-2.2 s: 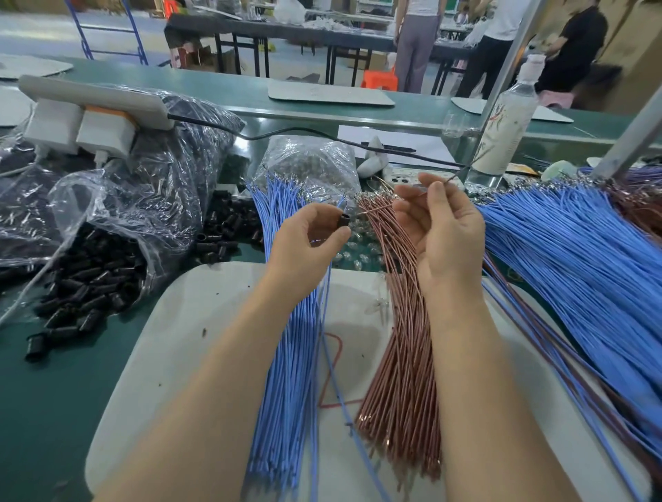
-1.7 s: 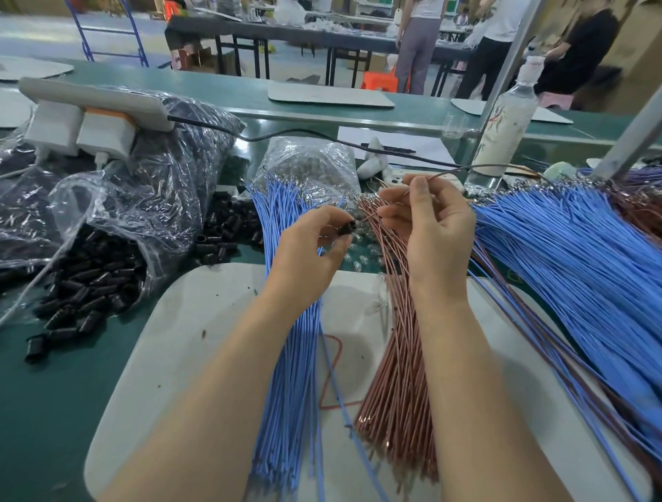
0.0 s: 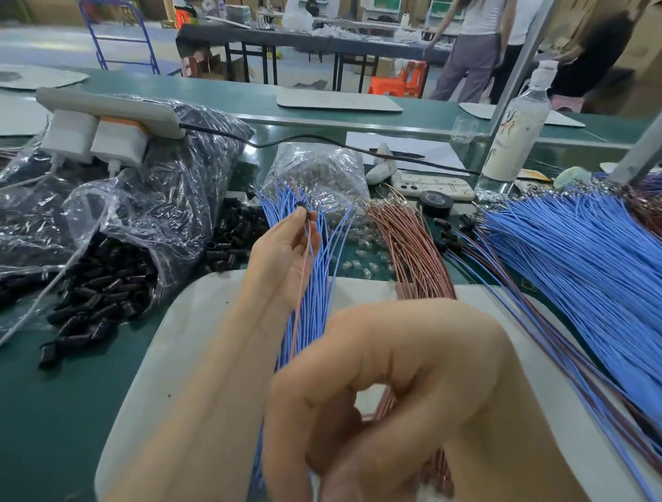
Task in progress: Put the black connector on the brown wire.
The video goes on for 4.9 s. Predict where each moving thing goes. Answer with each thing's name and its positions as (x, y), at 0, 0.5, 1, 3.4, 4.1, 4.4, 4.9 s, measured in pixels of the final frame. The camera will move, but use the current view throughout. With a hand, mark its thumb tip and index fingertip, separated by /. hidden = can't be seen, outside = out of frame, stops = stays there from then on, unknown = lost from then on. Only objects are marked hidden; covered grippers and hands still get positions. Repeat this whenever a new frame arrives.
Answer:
black connector: (302, 207) (336, 212) (339, 214) (349, 226) (358, 227) (358, 224) (364, 226)
brown wire: (299, 305) (332, 335) (336, 355) (330, 365) (331, 382) stops
blue wire: (293, 336) (327, 346) (325, 355) (337, 365) (340, 376) stops
left hand: (305, 213)/(313, 214) (339, 221)/(336, 214) (341, 224)/(341, 214) (349, 238)/(359, 221) (342, 239)/(351, 242) (341, 236)/(347, 242) (350, 241)/(355, 231)

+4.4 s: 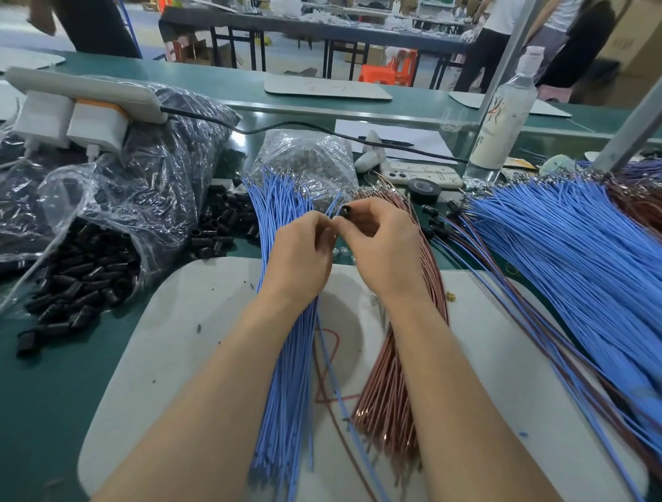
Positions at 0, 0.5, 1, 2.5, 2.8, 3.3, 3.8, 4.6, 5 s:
black connector: (345, 211) (351, 213) (321, 207) (339, 214) (340, 215) (342, 217) (336, 214) (340, 220) (345, 219)
brown wire: (319, 367) (318, 369) (323, 364) (333, 354) stops
left hand: (329, 223)/(334, 229) (337, 228)/(343, 218) (321, 214)/(322, 206) (336, 233)/(340, 209) (339, 224)/(347, 207) (341, 227)/(345, 215) (336, 223)/(340, 211) (340, 230)/(343, 219) (345, 230)/(352, 217)
right hand: (341, 223)/(337, 218) (349, 219)/(347, 214) (355, 244)/(346, 231) (337, 214)/(343, 212) (350, 207)/(350, 224) (343, 236)/(339, 235) (339, 232)/(339, 230) (345, 234)/(343, 230) (348, 231)/(342, 226)

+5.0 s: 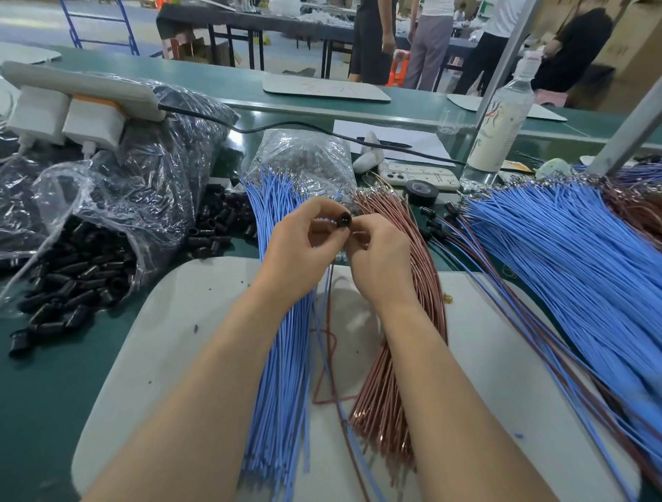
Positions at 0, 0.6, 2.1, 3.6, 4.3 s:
left hand: (343, 231)/(351, 217) (342, 234)/(349, 218) (328, 225)/(341, 229) (339, 226)/(347, 213) (332, 229)/(340, 221)
right hand: (346, 232)/(341, 226) (346, 234)/(342, 227) (356, 212)/(345, 205) (356, 215)/(347, 209) (364, 211)/(359, 205)

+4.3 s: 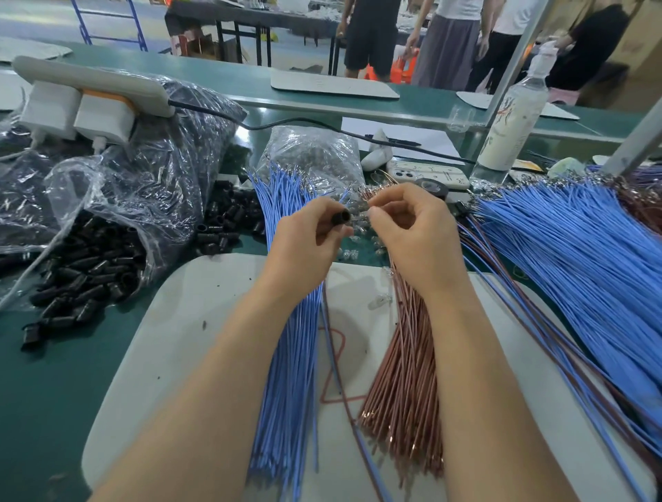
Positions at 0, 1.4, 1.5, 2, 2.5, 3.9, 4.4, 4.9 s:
black connector: (340, 217) (355, 226) (356, 227) (343, 211) (345, 216) (351, 223) (357, 232) (367, 217)
brown wire: (333, 357) (323, 367) (323, 368) (329, 358) (333, 354) (333, 360) (334, 361) (335, 351)
blue wire: (332, 347) (333, 362) (333, 363) (332, 358) (332, 365) (332, 370) (331, 366) (330, 356)
left hand: (340, 227)/(349, 219) (356, 232)/(362, 219) (358, 233)/(365, 224) (349, 219)/(349, 212) (347, 227)/(353, 216) (351, 232)/(361, 222) (353, 235)/(367, 224) (364, 225)/(372, 218)
right hand: (373, 209)/(368, 203) (378, 224)/(364, 220) (380, 226)/(365, 220) (373, 247)/(360, 238) (389, 272)/(382, 262) (368, 215)/(365, 206) (378, 223)/(368, 221) (375, 206)/(378, 202)

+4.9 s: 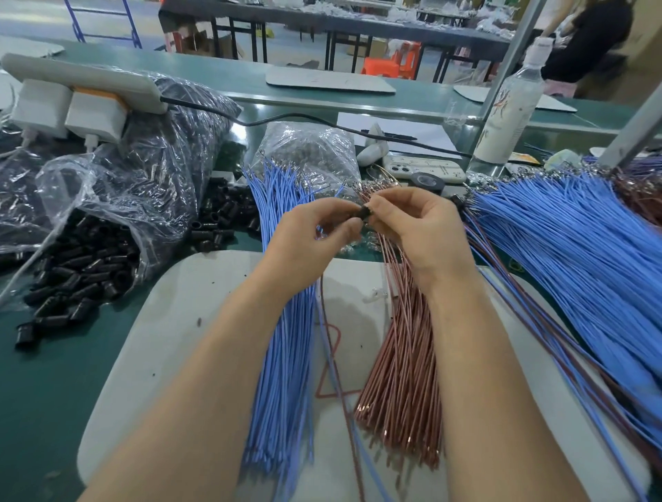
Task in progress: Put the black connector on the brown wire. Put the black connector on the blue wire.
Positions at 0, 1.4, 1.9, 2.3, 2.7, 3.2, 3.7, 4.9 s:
black connector: (362, 212) (345, 223) (451, 44) (474, 142) hidden hidden hidden hidden
brown wire: (331, 347) (304, 363) (387, 285) (524, 289) hidden hidden hidden hidden
blue wire: (327, 352) (324, 348) (380, 279) (516, 293) hidden hidden hidden hidden
left hand: (359, 220)/(367, 213) (350, 229)/(349, 229) (465, 57)/(453, 68) (499, 154)/(504, 161) (487, 212)/(481, 232) (207, 138)/(212, 125) (158, 161)/(160, 150) (327, 183)/(330, 188)
right hand: (370, 200)/(372, 197) (352, 213)/(347, 224) (445, 127)/(377, 138) (554, 233)/(548, 238) (498, 255)/(515, 246) (279, 204)/(263, 203) (257, 222)/(255, 192) (325, 228)/(337, 251)

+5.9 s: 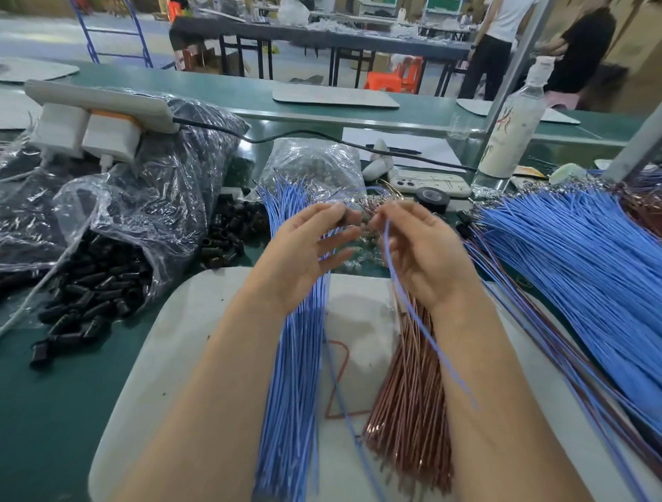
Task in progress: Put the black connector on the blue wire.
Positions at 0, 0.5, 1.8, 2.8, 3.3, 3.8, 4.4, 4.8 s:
black connector: (342, 218) (365, 247) (337, 230) (361, 220) (347, 216) (334, 213) (346, 212) (342, 210)
blue wire: (409, 305) (439, 217) (425, 188) (406, 189) (286, 245) (329, 328) (341, 327) (348, 332)
left hand: (345, 209)/(350, 215) (361, 236)/(370, 246) (338, 233)/(346, 225) (364, 229)/(366, 220) unknown
right hand: (381, 208)/(380, 213) (488, 200)/(485, 197) (393, 191)/(382, 213) (382, 190)/(366, 177) (275, 257)/(260, 232) (339, 232)/(341, 252) (339, 234)/(341, 243) (339, 241)/(336, 245)

